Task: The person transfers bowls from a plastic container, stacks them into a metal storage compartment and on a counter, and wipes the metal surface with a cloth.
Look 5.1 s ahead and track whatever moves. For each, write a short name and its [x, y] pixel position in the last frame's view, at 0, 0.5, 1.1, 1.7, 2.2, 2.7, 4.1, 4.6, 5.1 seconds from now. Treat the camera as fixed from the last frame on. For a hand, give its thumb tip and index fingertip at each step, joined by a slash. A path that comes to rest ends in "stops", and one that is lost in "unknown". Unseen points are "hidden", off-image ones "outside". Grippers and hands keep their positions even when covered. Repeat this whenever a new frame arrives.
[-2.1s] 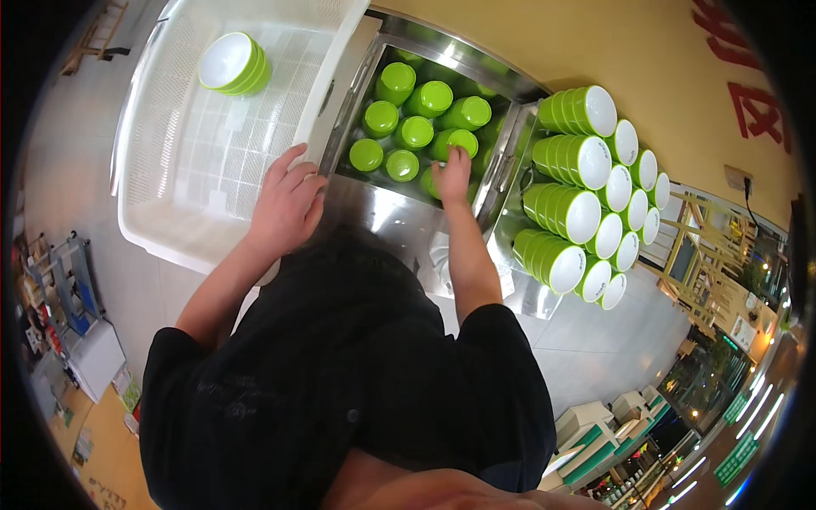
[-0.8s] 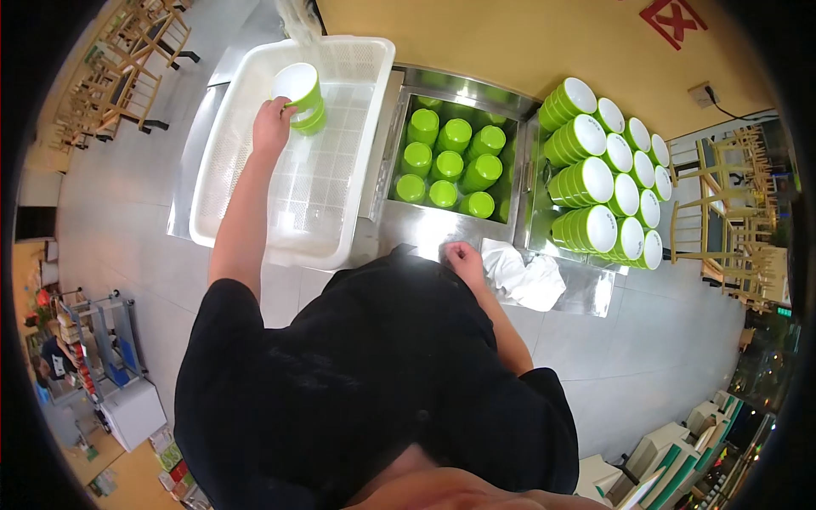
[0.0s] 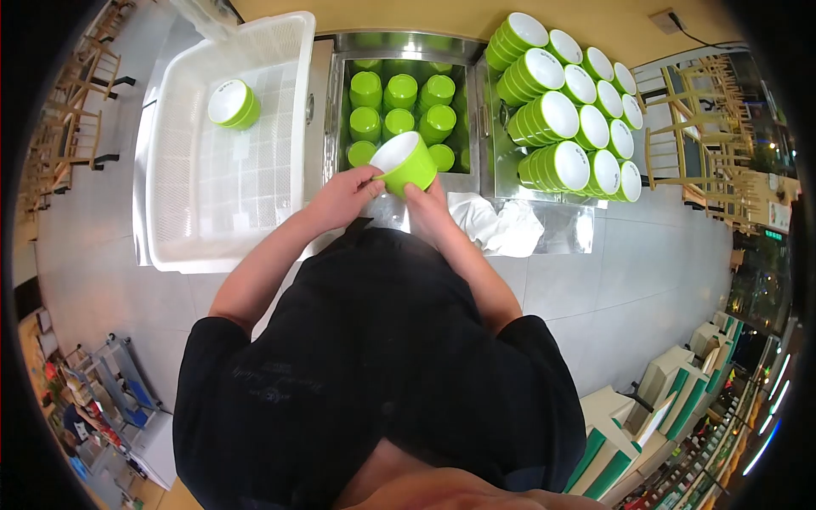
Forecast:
green bowl with white interior: [404, 163] [439, 147] [432, 157] stops
green bowl with white interior: [232, 103] [232, 103] [232, 103] [232, 103] [232, 103] [226, 105] [408, 155] [397, 119] [391, 118]
left hand: [380, 188]/[382, 183] [326, 180]/[330, 160] [322, 176]/[327, 165] [321, 176]/[327, 161] [228, 123]/[209, 108] [229, 115]/[222, 115] [322, 171]/[317, 142] [318, 176]/[319, 160] [318, 174]/[319, 158]
right hand: [406, 183]/[413, 156] [431, 158]/[459, 136] [433, 167]/[446, 138] [421, 171]/[427, 159] [396, 218]/[394, 210] [398, 226]/[397, 219] [406, 177]/[425, 137] [403, 137]/[405, 100] [398, 132]/[398, 101]

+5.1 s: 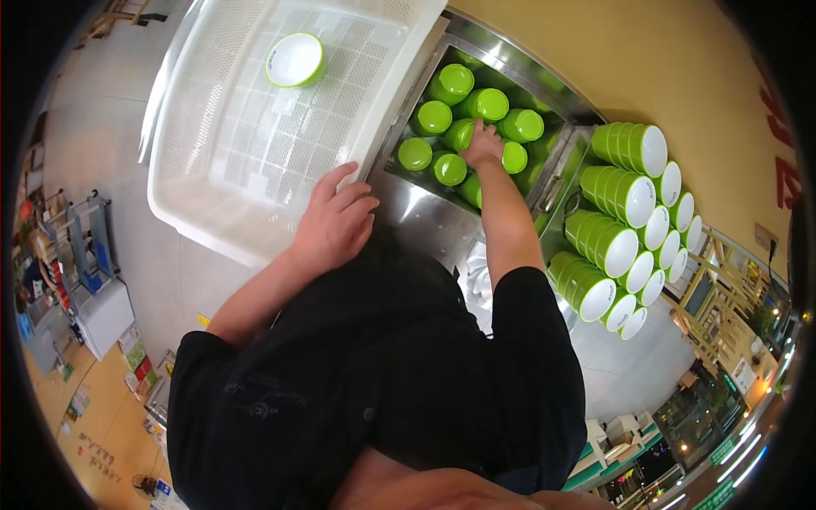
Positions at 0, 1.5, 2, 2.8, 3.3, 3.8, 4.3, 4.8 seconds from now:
green bowl with white interior: [296, 61] [296, 61] [296, 61] [296, 61] [302, 59] [424, 193] [461, 237] [468, 176]
left hand: [366, 217]/[374, 203] [364, 222]/[371, 218] [365, 221]/[372, 217] [313, 122]/[308, 95] [305, 85]/[296, 81] [388, 212]/[397, 207] [396, 268]/[411, 248] [345, 229]/[339, 181]
right hand: [463, 154]/[481, 121] outside outside [432, 293]/[430, 277] [448, 286]/[451, 273] [429, 288]/[462, 249] [447, 255]/[485, 229] [460, 192]/[495, 170]

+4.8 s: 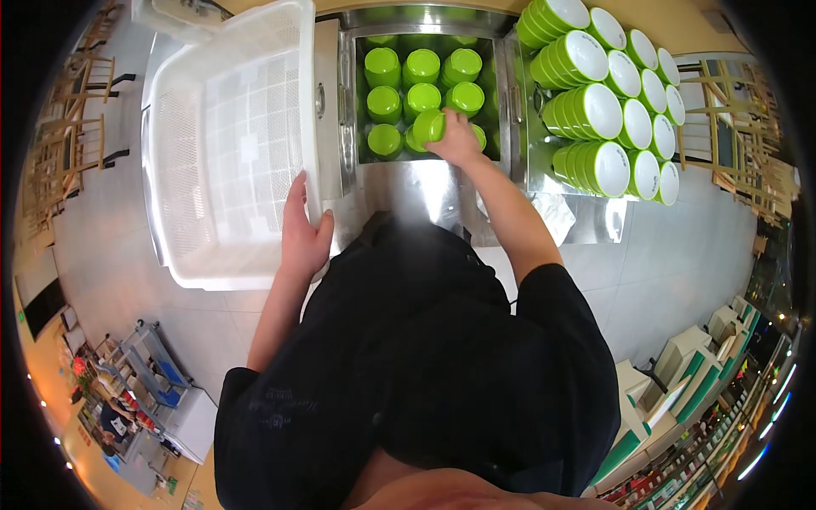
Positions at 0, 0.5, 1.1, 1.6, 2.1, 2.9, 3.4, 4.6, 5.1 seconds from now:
white cloth: [548, 217] [548, 217] [548, 217] [548, 217] [505, 218] [614, 233] [508, 253] [574, 226] [577, 225]
left hand: [326, 212]/[301, 175] [328, 210]/[302, 174] [330, 210]/[306, 170] [332, 220]/[311, 182] [372, 305]/[365, 290] [362, 321]/[359, 314] [493, 256]/[496, 232] [592, 207]/[606, 184] [604, 202]/[604, 184]
right hand: [428, 144]/[448, 109] [420, 148]/[428, 121] [442, 211]/[442, 204] [480, 245]/[497, 235] [482, 227]/[488, 211] [598, 223]/[606, 221] [497, 239]/[494, 232] [552, 237]/[564, 227] [554, 247]/[556, 238]

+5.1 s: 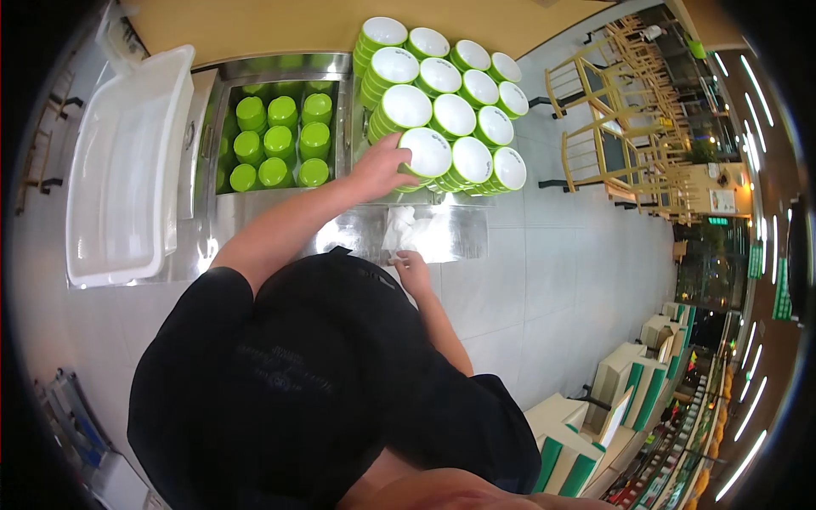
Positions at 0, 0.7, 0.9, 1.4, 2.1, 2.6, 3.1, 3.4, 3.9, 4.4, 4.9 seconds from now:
green bowl with white interior: [423, 153] [270, 189] [248, 176] [246, 162] [249, 138] stops
green bowl with white interior: hidden [414, 162] [414, 162] [414, 162] [414, 162] [414, 162] [414, 162] [415, 161] [363, 181] [329, 188] [246, 151]
left hand: [412, 185]/[408, 166] [244, 189]/[261, 175] [220, 169]/[254, 155] [233, 144]/[248, 146] [253, 150]/[253, 121] [269, 136]/[254, 115] [317, 209]/[320, 200] [330, 210]/[333, 201] [337, 184]/[346, 178] [304, 182]/[324, 181] [250, 168]/[242, 131]
right hand: [396, 261]/[400, 253] [377, 245]/[378, 242] [374, 249]/[375, 245] [375, 267]/[378, 263] [385, 301]/[386, 299] [387, 283]/[389, 281] [409, 189]/[418, 181] [408, 187]/[412, 181] [376, 212]/[377, 205] [345, 220]/[340, 209] [360, 232]/[361, 224]

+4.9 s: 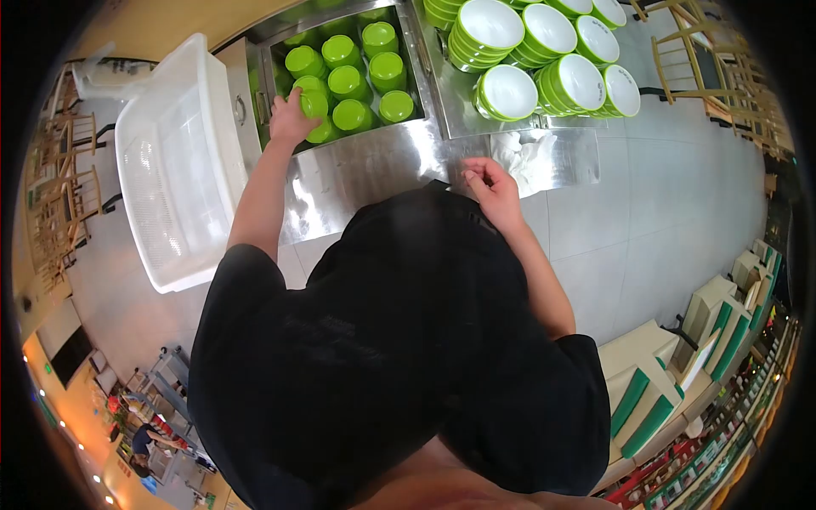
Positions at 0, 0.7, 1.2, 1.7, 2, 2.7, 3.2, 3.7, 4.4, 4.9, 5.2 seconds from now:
green bowl with white interior: [310, 106] [317, 127] stops
green bowl with white interior: [507, 93] [507, 93] [507, 93] [507, 93] [507, 93] [507, 93] [507, 93] [507, 93] [506, 90] [501, 104] [438, 126]
left hand: [320, 121]/[298, 88] [325, 132]/[310, 100] [325, 132]/[320, 111] [341, 125]/[332, 108] [347, 125]/[339, 104] [365, 127]/[337, 105] [358, 129]/[340, 105] [360, 120]/[338, 102] [406, 167]/[407, 154] [420, 169]/[423, 154] [415, 143]/[427, 122]
right hand: [465, 175]/[465, 166] [472, 187]/[470, 180] [469, 192]/[467, 185] [463, 188]/[460, 181] [468, 187]/[466, 182] [471, 194]/[468, 190] [466, 188]/[463, 184] [477, 176]/[480, 168] [503, 122]/[511, 115] [500, 140]/[506, 134] [456, 157]/[457, 153]

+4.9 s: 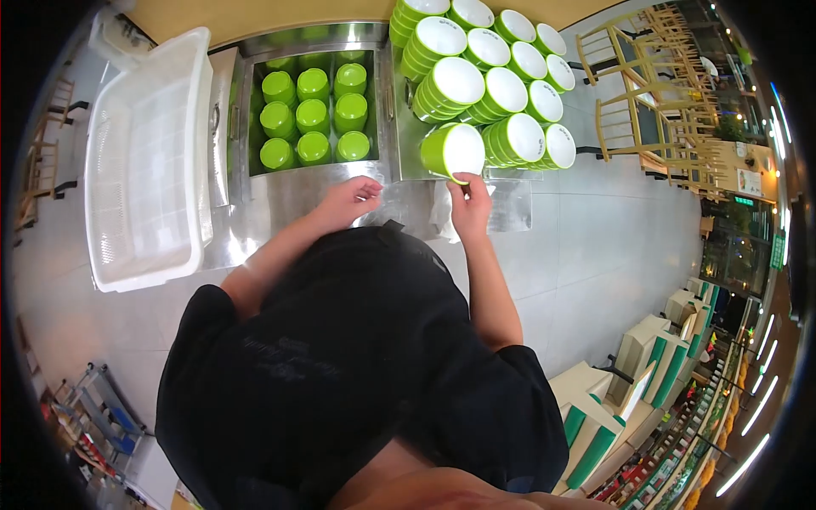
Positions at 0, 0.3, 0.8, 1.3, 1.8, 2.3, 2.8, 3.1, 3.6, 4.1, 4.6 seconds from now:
green bowl with white interior: [454, 152] [399, 165] [373, 163] [285, 83] [282, 79] stops
green bowl with white interior: hidden [455, 145] [455, 145] [455, 145] [455, 145] [455, 145] [455, 145] [455, 145] [448, 150] [383, 170] [305, 113]
left hand: [375, 203]/[378, 190] [378, 176]/[388, 160] [353, 170]/[365, 152] [290, 96]/[267, 69] [282, 88]/[275, 60] [286, 91]/[277, 69] [316, 91]/[313, 79] [374, 155]/[375, 145] [379, 195]/[379, 187] [369, 172]/[383, 161] [314, 122]/[282, 108]
right hand: [449, 183]/[455, 178] [411, 194]/[411, 190] [388, 197]/[388, 187] [409, 207]/[408, 200] [412, 216]/[411, 211] [411, 211]/[410, 208] [420, 193]/[421, 190] [454, 177]/[461, 165] [439, 176]/[448, 172] [394, 199]/[392, 190] [406, 187]/[412, 177]

